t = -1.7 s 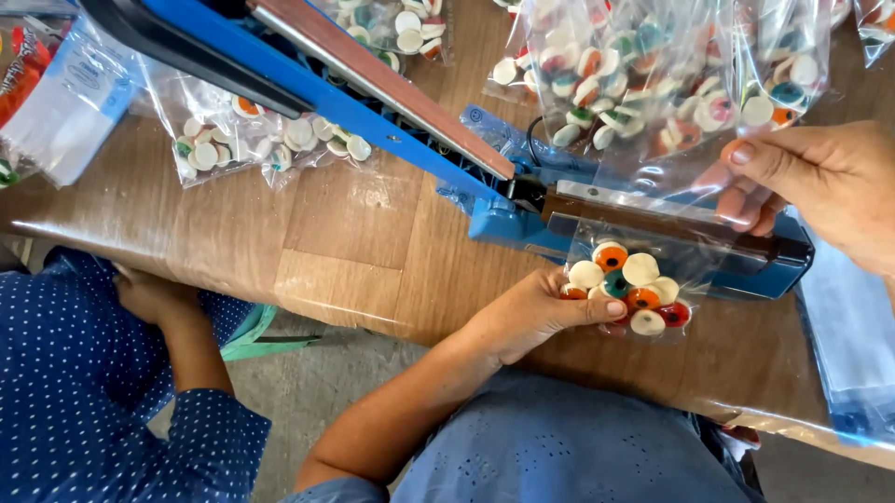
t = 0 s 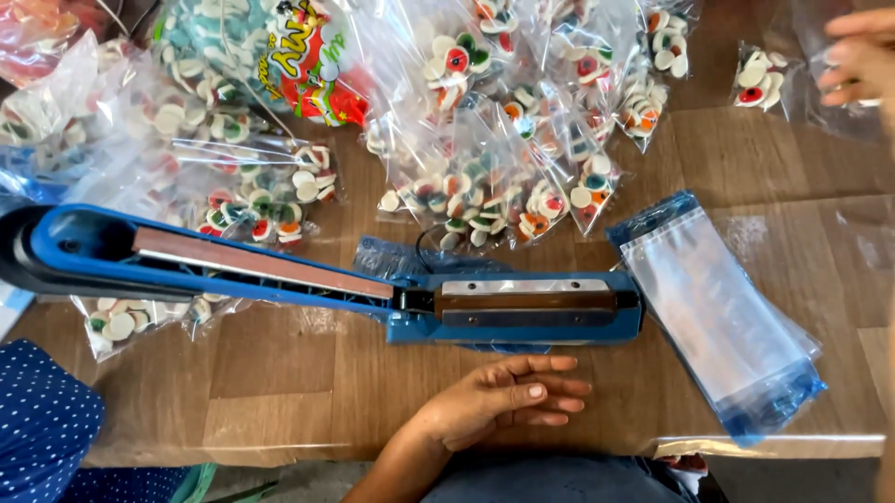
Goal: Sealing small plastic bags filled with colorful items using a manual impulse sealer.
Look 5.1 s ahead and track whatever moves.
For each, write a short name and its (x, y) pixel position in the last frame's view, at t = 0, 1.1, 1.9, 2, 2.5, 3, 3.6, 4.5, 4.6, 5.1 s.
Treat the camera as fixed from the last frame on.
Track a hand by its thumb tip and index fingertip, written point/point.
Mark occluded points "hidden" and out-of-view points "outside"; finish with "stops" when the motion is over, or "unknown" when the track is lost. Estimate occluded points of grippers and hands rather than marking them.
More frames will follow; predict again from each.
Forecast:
clear bag of eyeball candies: (846, 77) hidden outside outside outside outside outside hidden hidden hidden
clear bag of eyeball candies: hidden (724, 130) (615, 276) (607, 304) (576, 347) (583, 345) (617, 306) (539, 331) (535, 330) (572, 346)
left hand: (542, 389)/(572, 365) (576, 409)/(602, 373) (672, 346)/(686, 284) (681, 355)/(693, 290) (676, 375)/(678, 300) (651, 376)/(651, 293) (609, 311)/(638, 262) (524, 381)/(534, 348) (522, 384)/(536, 344) (577, 446)/(559, 334)
right hand: (806, 52)/(809, 32) (853, 16)/(821, 35) (728, 356)/(740, 237) (699, 363)/(713, 248) (674, 382)/(670, 269) (654, 373)/(655, 267) (700, 233)/(661, 194) (597, 270)/(583, 275) (595, 267)/(585, 270) (657, 278)/(648, 256)

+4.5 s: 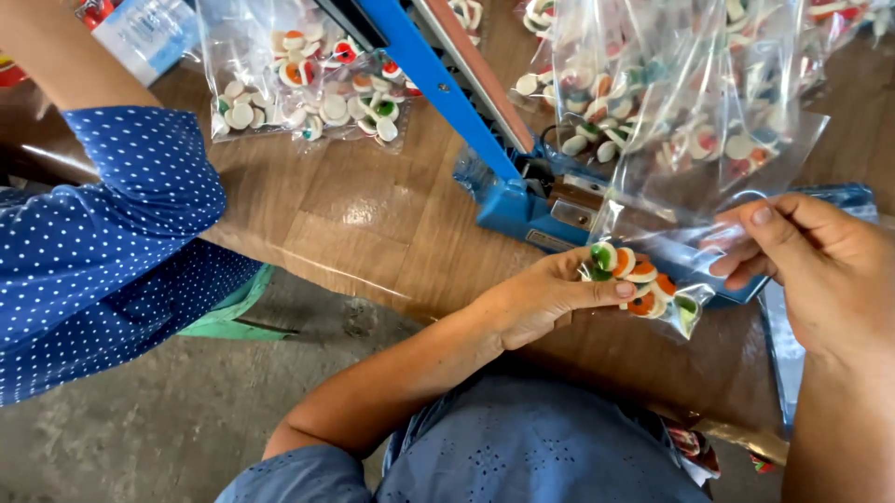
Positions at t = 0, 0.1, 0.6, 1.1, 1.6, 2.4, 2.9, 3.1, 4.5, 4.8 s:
clear bag of eyeball candies: (654, 254) (650, 252) (715, 262) (757, 165) (751, 186) (709, 214) (704, 215) (701, 216) (636, 254) (624, 248)
left hand: (625, 291)/(642, 268) (624, 292)/(647, 264) (691, 350)/(714, 241) (770, 195)/(794, 112) (795, 220)/(820, 130) (755, 253)/(788, 199) (745, 251)/(787, 206) (739, 246)/(782, 205) (605, 284)/(626, 268) (604, 273)/(619, 260)
right hand: (753, 211)/(727, 217) (752, 208)/(732, 212) (867, 217)/(851, 199) (832, 259)/outside (797, 293)/(879, 161) (829, 234)/outside (834, 248)/outside (833, 248)/(893, 133) (729, 172)/(706, 124) unknown

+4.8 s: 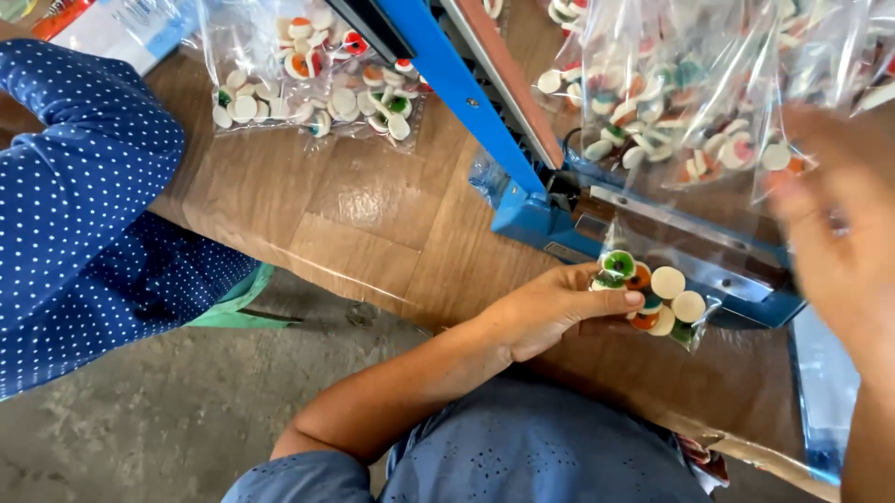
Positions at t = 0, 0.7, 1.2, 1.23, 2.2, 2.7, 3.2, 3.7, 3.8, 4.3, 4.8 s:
blue impulse sealer: (562, 190) (562, 190) (562, 174) (560, 176) (580, 203) stops

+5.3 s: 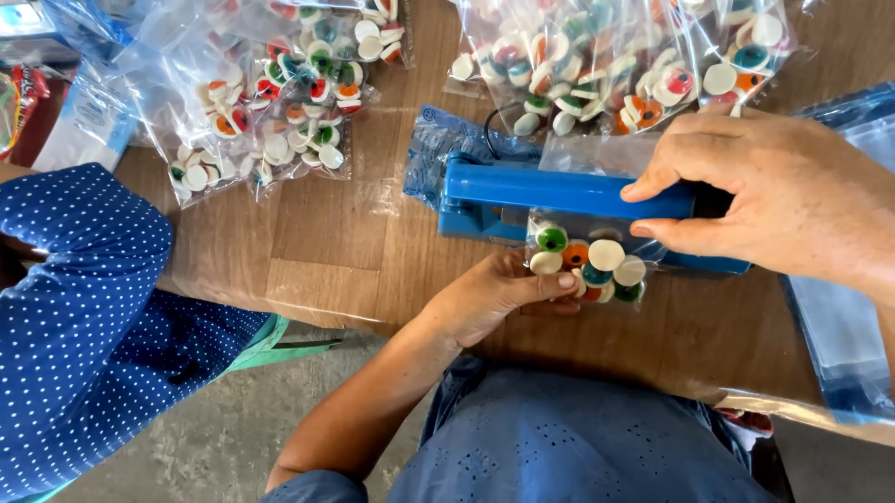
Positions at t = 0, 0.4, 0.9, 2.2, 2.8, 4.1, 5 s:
blue impulse sealer: (501, 196) (499, 195) (494, 195) (433, 203) (468, 187) stops
clear bag of eyeball candies: (590, 260) (587, 258) (591, 260) (590, 257) (554, 230) (571, 242) (583, 242)
left hand: (569, 282)/(584, 267) (580, 289)/(594, 267) (563, 265)/(580, 272) (562, 280)/(590, 279) (557, 273)/(585, 273) (555, 281)/(580, 280) (573, 287)/(588, 271)
right hand: (660, 221)/(638, 191) (662, 224)/(641, 191) (659, 229)/(651, 188) (282, 73)/(323, 46) (533, 242)/(523, 178) (593, 255)/(593, 204) (679, 157)/(660, 156)

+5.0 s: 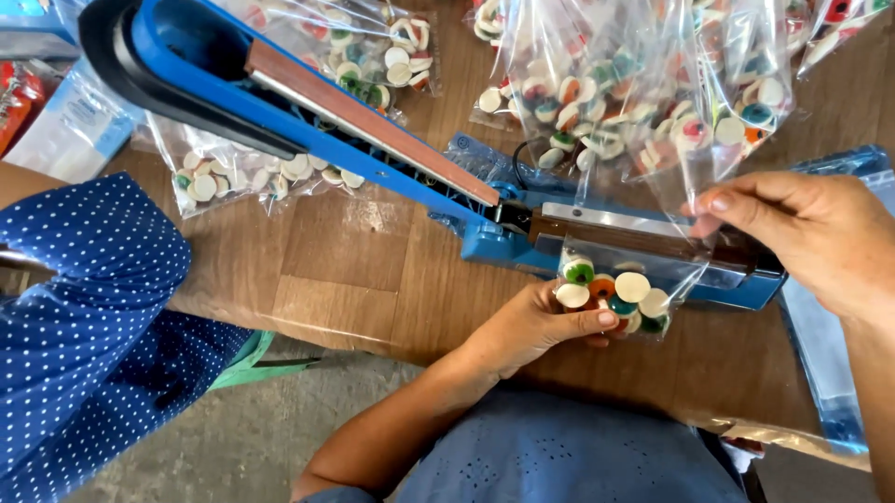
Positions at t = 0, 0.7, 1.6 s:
clear bag of eyeball candies: (618, 277) (624, 280) (715, 308)
left hand: (610, 320)/(621, 304) (612, 331)/(629, 319) (676, 363)/(691, 333)
right hand: (715, 202)/(695, 199) (719, 192)/(704, 192) (768, 315)/(738, 305)

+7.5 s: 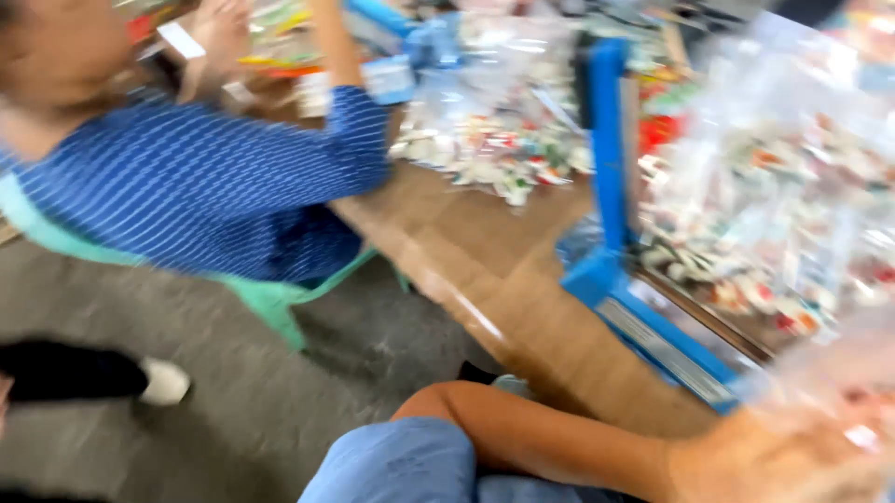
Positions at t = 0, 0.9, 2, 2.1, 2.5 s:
clear bag of eyeball candies: (839, 391) (801, 382) (798, 363) (794, 371) (801, 377)
left hand: (856, 423)/(890, 428) (813, 379)/(855, 398) (807, 407)/(828, 372) (808, 407)/(832, 358) (792, 357)/(839, 338)
right hand: (857, 468)/(856, 419) outside (859, 420)/(854, 385) (848, 415)/(855, 392) outside

